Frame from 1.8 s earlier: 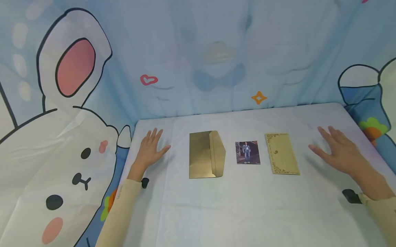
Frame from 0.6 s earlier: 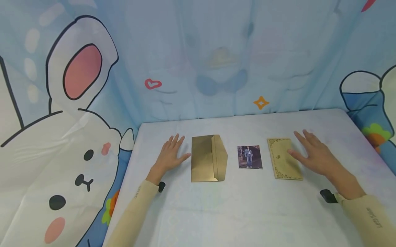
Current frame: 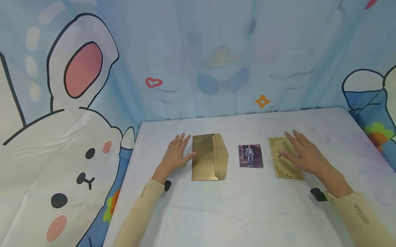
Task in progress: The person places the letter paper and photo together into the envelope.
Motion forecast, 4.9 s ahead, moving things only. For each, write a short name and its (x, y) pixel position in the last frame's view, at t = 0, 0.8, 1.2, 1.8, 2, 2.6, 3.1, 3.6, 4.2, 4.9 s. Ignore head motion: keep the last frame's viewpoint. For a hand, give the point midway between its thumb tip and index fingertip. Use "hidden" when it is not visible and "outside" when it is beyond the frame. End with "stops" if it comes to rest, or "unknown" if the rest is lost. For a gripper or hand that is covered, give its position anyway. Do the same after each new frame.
right hand: (291, 141) (274, 144) (269, 145) (262, 147) (259, 148) (244, 151) (231, 153) (227, 156) (225, 158) (224, 159)

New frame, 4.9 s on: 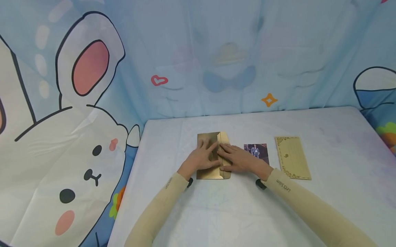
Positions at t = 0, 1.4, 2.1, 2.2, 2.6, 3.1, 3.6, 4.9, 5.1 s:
left hand: (230, 151) (225, 155) stops

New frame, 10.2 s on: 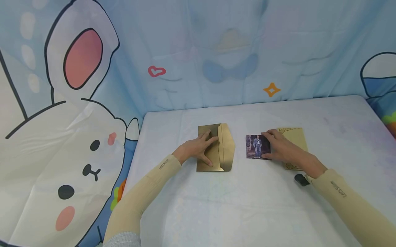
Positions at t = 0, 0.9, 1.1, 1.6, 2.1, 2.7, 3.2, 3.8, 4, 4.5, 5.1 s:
small photo of a person: (259, 147) (260, 147) (260, 146) (260, 146) (257, 145) (256, 145) (251, 146) (247, 146) (245, 146) (241, 147) (238, 147)
right hand: (271, 144) (275, 141) (277, 139) (277, 139) (277, 137) (273, 138) (268, 137) (263, 138) (262, 138) (258, 138) (255, 138)

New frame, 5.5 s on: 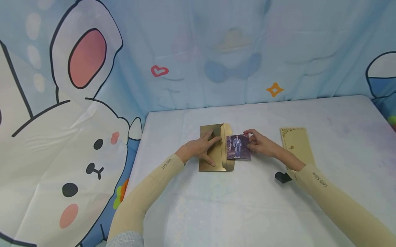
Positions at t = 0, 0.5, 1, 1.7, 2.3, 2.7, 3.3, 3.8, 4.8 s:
small photo of a person: (238, 147) (235, 148) (231, 148) (228, 148) (227, 149) (226, 149) (224, 149) (223, 150) hidden
right hand: (256, 139) (251, 139) (247, 139) (243, 139) (241, 140) (239, 140) (236, 140) (235, 141) (232, 141)

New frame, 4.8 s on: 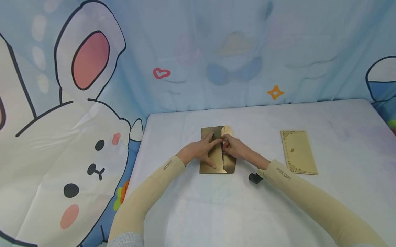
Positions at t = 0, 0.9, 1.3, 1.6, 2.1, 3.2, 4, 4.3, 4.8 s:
right hand: (233, 143) (234, 142) (238, 142) (243, 140) (255, 140) (277, 139) (291, 140) (296, 140) (301, 142)

